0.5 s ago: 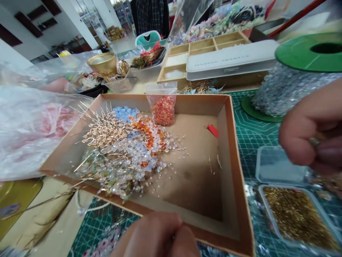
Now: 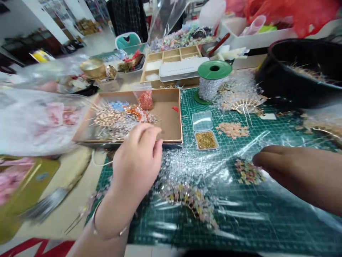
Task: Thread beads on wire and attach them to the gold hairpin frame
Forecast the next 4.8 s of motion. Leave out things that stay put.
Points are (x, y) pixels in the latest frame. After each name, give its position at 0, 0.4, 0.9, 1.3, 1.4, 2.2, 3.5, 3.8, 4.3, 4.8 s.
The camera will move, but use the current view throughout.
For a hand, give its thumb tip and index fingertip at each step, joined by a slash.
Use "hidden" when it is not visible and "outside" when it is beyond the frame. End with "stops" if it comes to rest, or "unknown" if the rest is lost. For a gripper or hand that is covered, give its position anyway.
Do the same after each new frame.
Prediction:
gold fan-shaped hairpin with pastel flower beads: (188, 201) (188, 201) (189, 206) (214, 218) (225, 225) outside outside outside (201, 217) (192, 203)
left hand: (155, 140)/(161, 133) (170, 244)/(174, 248) (196, 252)/outside outside unknown

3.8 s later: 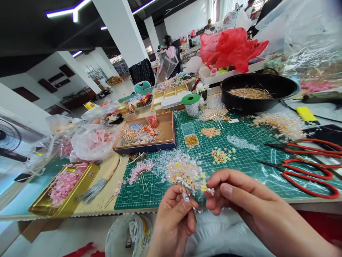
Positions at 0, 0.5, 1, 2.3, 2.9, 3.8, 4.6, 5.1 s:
gold fan-shaped hairpin with pastel flower beads: (187, 177) (182, 174) (178, 170) (187, 181) (196, 183) (211, 194) (201, 186) (202, 189)
left hand: (190, 199)/(187, 196) (187, 191)/(182, 190) (184, 186)/(180, 185) (188, 194)/(186, 193) (189, 197)/(191, 196) (190, 215)/(193, 222) (181, 190)/(181, 183) (182, 199)/(178, 193)
right hand: (220, 186)/(211, 190) (248, 198)/(237, 194) (232, 179)/(227, 165) (209, 190)/(204, 184) (214, 187)/(206, 176) (212, 194)/(205, 183) (202, 188)/(199, 179) (203, 191)/(202, 181)

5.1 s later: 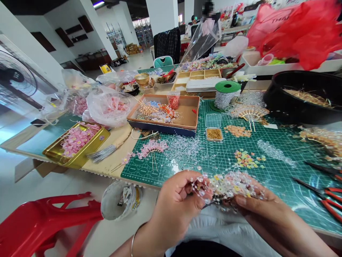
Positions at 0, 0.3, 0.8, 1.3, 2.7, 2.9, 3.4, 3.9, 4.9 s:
gold fan-shaped hairpin with pastel flower beads: (227, 188) (227, 188) (222, 189) (222, 191) (220, 194) (221, 193) (224, 190) (224, 188) (231, 194)
left hand: (214, 195)/(208, 187) (213, 198)/(208, 184) (206, 187)/(197, 180) (199, 188)/(202, 177) (232, 232)/(206, 193) (226, 221)/(203, 193) (207, 201)/(195, 185) (202, 193)/(194, 178) (219, 214)/(202, 192)
right hand: (237, 193)/(230, 180) (236, 194)/(227, 181) (231, 195)/(224, 186) (233, 197)/(225, 188) (232, 198)/(222, 191) (233, 199)/(222, 183) (235, 195)/(226, 183) (241, 195)/(230, 181) (243, 196)/(233, 183)

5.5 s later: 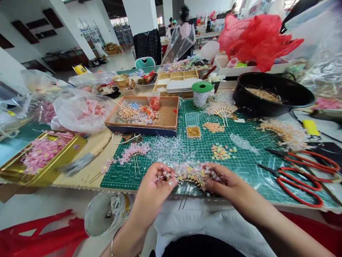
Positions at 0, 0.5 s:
right hand: (205, 181)/(200, 167) (220, 175)/(209, 159)

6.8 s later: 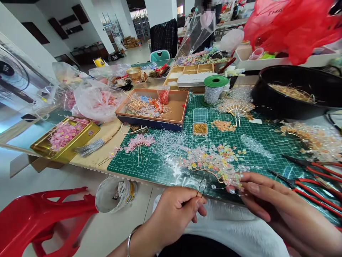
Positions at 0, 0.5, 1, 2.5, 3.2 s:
left hand: (203, 199)/(207, 219) (209, 197)/(213, 205) (215, 196)/(216, 202) (215, 200)/(218, 208) (213, 202)/(217, 212)
right hand: (245, 182)/(237, 183) (253, 183)/(238, 183) (260, 179)/(242, 184) (257, 184)/(250, 182) (255, 187)/(251, 186)

